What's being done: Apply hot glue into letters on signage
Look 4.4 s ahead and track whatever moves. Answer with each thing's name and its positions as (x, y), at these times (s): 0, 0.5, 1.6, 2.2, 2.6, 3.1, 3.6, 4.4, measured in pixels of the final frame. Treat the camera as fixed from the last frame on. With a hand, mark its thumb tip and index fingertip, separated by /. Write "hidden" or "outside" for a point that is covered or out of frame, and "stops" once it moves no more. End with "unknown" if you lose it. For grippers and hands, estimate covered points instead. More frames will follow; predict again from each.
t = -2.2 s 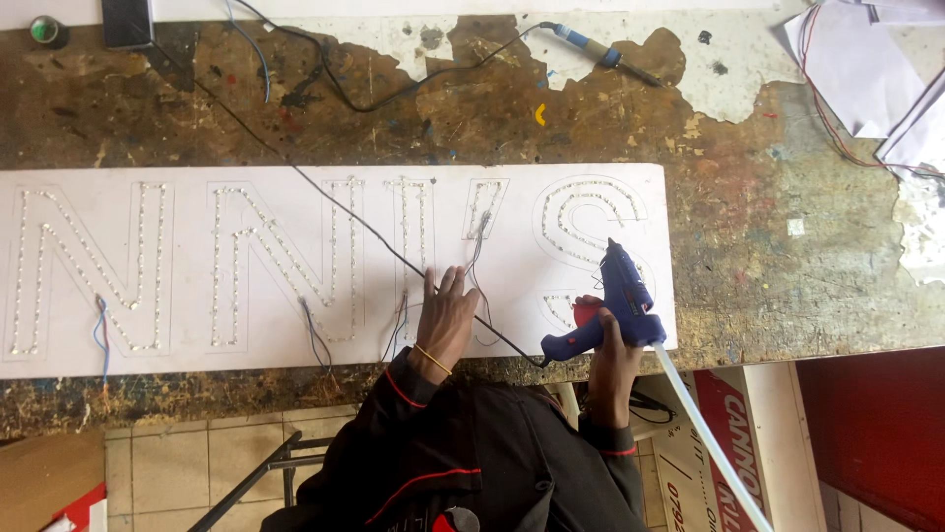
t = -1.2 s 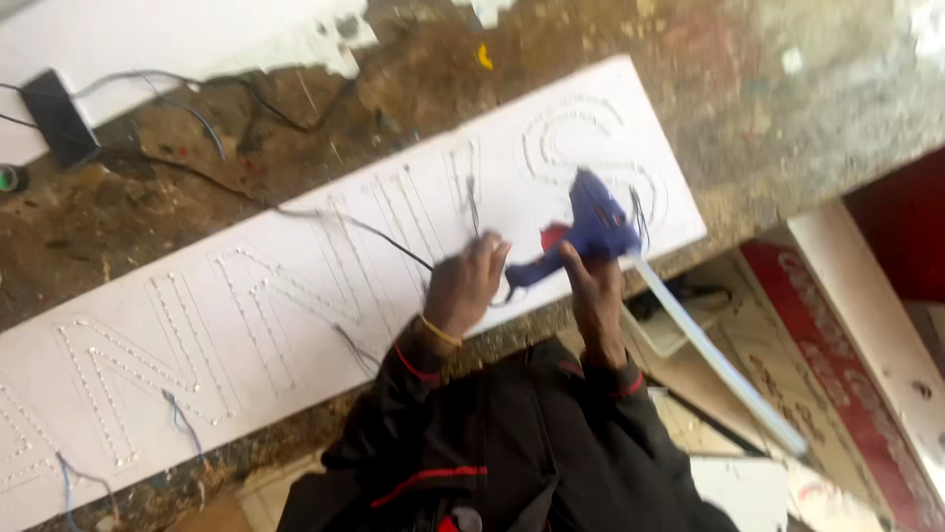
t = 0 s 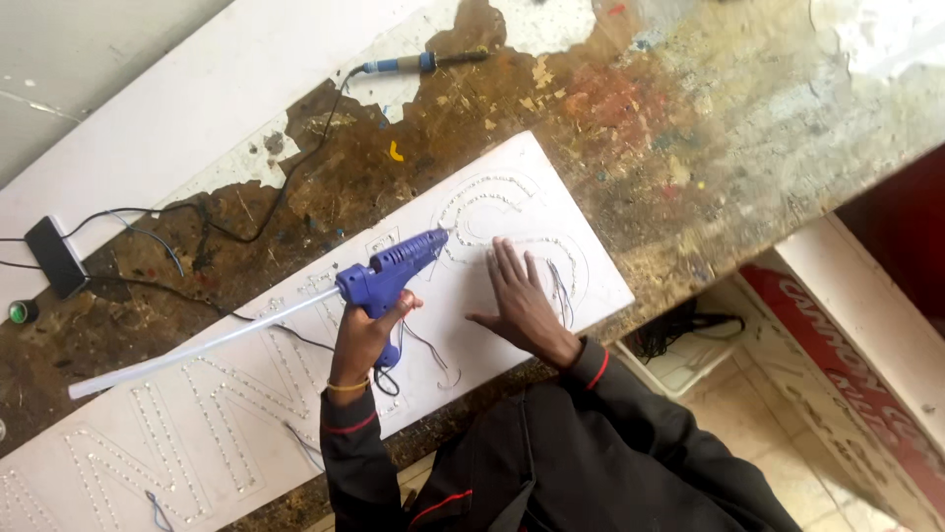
blue hot glue gun with long glue stick: (387, 273) (381, 280) (395, 270) (394, 270) (384, 255) (395, 233) (404, 232) (406, 231)
left hand: (417, 300)/(416, 296) (406, 295)/(406, 309) (410, 285)/(405, 310) (408, 278)/(395, 288) (404, 267)/(406, 288) (413, 243)/(417, 270) (419, 237)/(417, 273) (421, 227)/(410, 258)
right hand: (462, 320)/(487, 257) (446, 302)/(460, 252) stops

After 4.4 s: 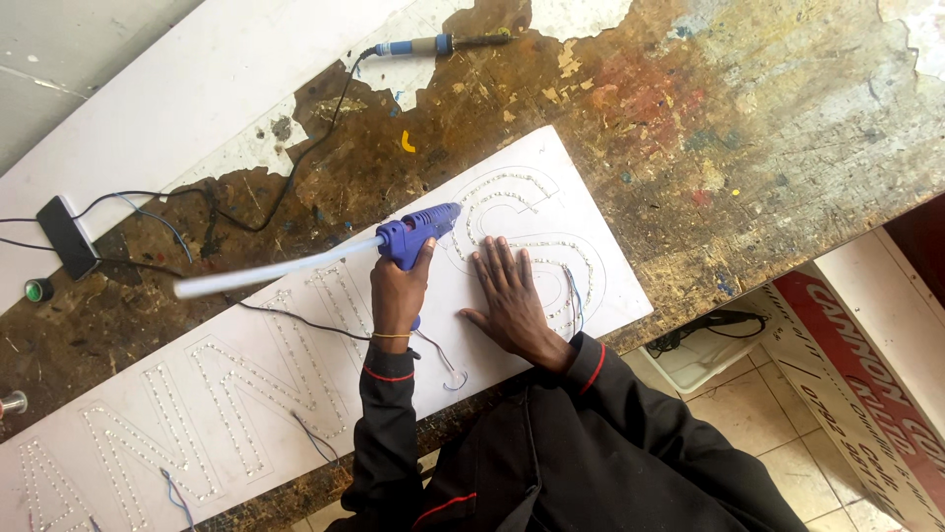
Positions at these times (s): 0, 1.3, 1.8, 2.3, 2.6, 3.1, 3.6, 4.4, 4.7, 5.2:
blue hot glue gun with long glue stick: (415, 233) (456, 198) (459, 196) (458, 193) (485, 211) (500, 209) (501, 209) (508, 208) (492, 215) (493, 229)
left hand: (431, 231)/(419, 261) (473, 205)/(449, 223) (475, 203)/(452, 221) (475, 202)/(466, 237) (503, 222)/(497, 250) (517, 212)/(487, 224) (518, 214)/(482, 217) (519, 215)/(487, 218) (509, 219)/(488, 243) (507, 237)/(489, 261)

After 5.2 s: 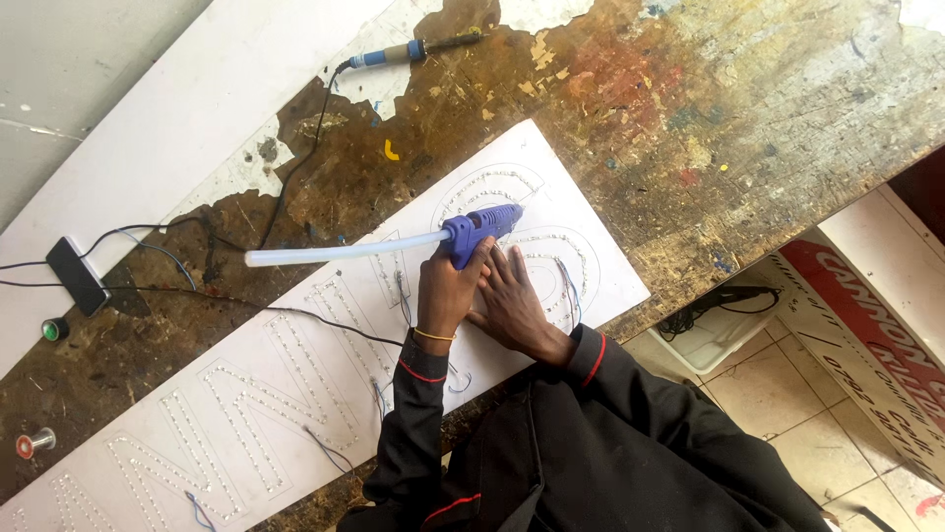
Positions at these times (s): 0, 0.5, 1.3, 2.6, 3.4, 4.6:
blue hot glue gun with long glue stick: (478, 231) (480, 229) (481, 227) (482, 229) (404, 244) (433, 232)
left hand: (492, 237)/(479, 262) (497, 237)/(484, 254) (495, 231)/(477, 233) (496, 233)/(471, 242) (421, 251)/(437, 268) (446, 235)/(443, 267)
right hand: (457, 317)/(468, 263) (455, 316)/(471, 263) (457, 315)/(470, 259) (460, 316)/(470, 261) (483, 353)/(468, 294) (482, 354)/(469, 293)

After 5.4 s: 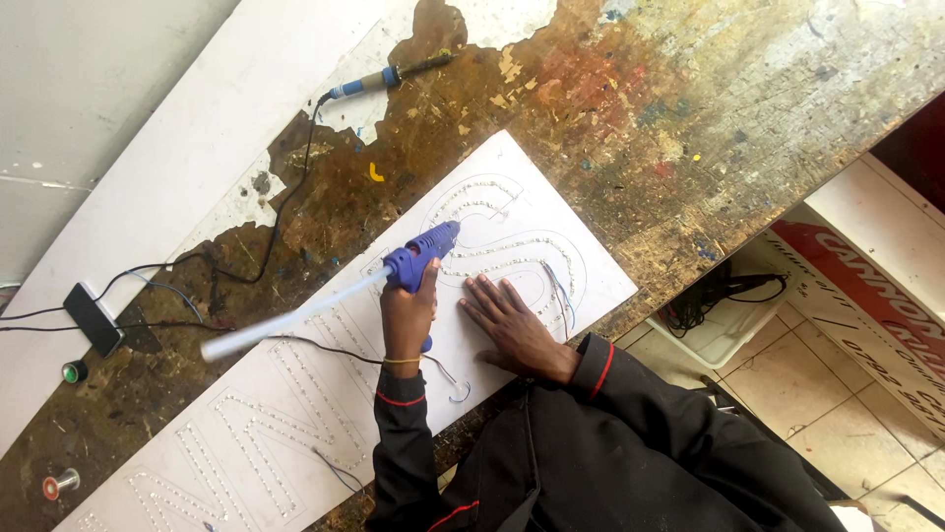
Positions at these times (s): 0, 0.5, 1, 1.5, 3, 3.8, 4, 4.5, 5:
blue hot glue gun with long glue stick: (419, 256) (438, 271) (465, 272) (463, 275) (400, 277) (414, 292) (413, 290) stops
left hand: (435, 261)/(437, 292) (450, 287)/(449, 289) (456, 292)/(442, 278) (469, 301)/(445, 267) (424, 291)/(419, 308) (431, 305)/(431, 324) (430, 301)/(429, 322) stops
right hand: (479, 360)/(460, 301) (421, 376)/(420, 357) (341, 498)/(367, 457) (371, 500)/(388, 465) (465, 320)/(462, 281) (460, 339)/(471, 271) stops

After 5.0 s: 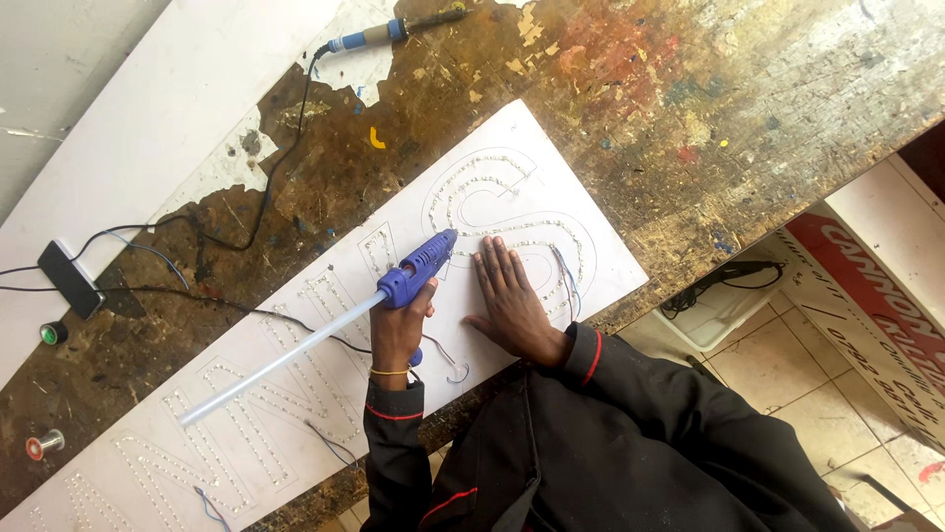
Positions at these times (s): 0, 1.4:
blue hot glue gun with long glue stick: (415, 269) (438, 291)
left hand: (433, 283)/(432, 306) (452, 305)/(452, 332)
right hand: (460, 323)/(474, 254) (487, 325)/(501, 255)

